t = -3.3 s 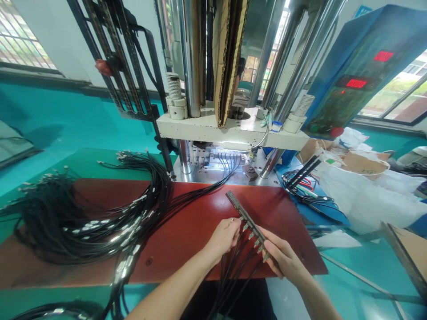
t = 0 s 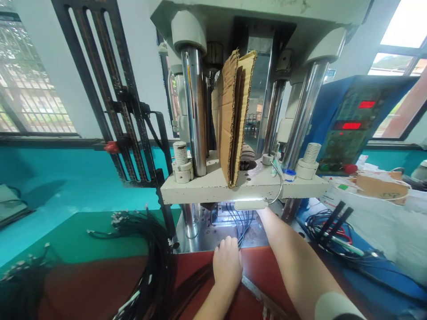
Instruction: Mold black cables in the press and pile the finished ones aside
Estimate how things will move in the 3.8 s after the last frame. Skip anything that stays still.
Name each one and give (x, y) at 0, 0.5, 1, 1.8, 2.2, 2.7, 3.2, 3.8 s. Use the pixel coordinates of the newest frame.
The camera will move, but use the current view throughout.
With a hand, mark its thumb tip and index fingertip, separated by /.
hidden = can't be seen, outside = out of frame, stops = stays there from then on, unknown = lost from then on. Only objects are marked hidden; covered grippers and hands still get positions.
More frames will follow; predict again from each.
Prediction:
metal fixture bar: hidden hidden hidden (306, 244) (324, 288) (316, 285) (307, 282) (307, 282)
bunch of black cables: (208, 271) (209, 272) (239, 277) outside outside outside outside outside
white plastic molding runner: hidden hidden hidden (272, 267) (282, 273) (305, 289) hidden hidden
left hand: (236, 251)/(237, 248) (235, 248)/(238, 245) (255, 242)/(258, 257) outside outside outside outside outside

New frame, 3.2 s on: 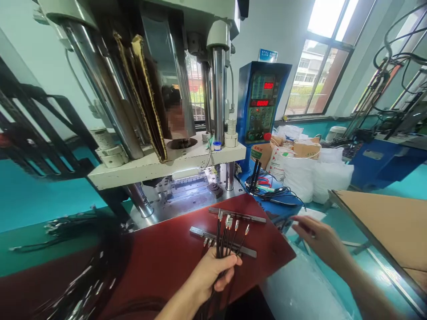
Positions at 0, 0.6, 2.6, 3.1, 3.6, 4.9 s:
metal fixture bar: (223, 242) (223, 242) (223, 242) (223, 242) (222, 221) hidden
bunch of black cables: (225, 255) (225, 255) (225, 255) (225, 255) (227, 273) (196, 217)
bunch of black cables: (223, 255) (222, 254) outside outside outside hidden
left hand: (238, 254)/(240, 263) (237, 253)/(238, 262) outside outside outside (192, 190)/(196, 196)
right hand: (293, 226)/(290, 219) (243, 222)/(240, 231) unknown

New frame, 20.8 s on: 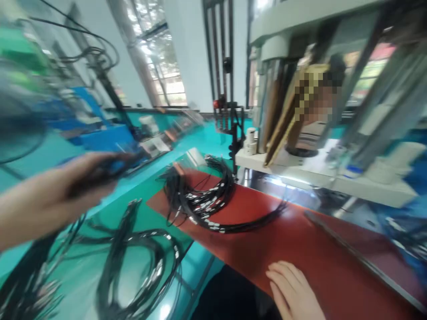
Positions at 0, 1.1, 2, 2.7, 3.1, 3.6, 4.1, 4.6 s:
metal fixture bar: (360, 258) (360, 258) (360, 258) (360, 258) (349, 256) (364, 264) (355, 252) (355, 253)
bunch of black cables: (93, 176) (269, 242) (285, 264) (272, 247) (267, 245) stops
left hand: (115, 185)/(120, 157) (324, 285)/(319, 280) (366, 295)/(349, 305) (348, 282)/(339, 280) (346, 271)/(332, 270) (349, 288)/(337, 281) (343, 285)/(339, 289) (347, 285)/(342, 285)
right hand: (276, 285)/(269, 275) (367, 287)/(349, 265) (377, 280)/(358, 252) (354, 250)/(333, 239) (401, 318)/(384, 301) (378, 294)/(357, 283) (365, 282)/(344, 278) (364, 282)/(344, 278)

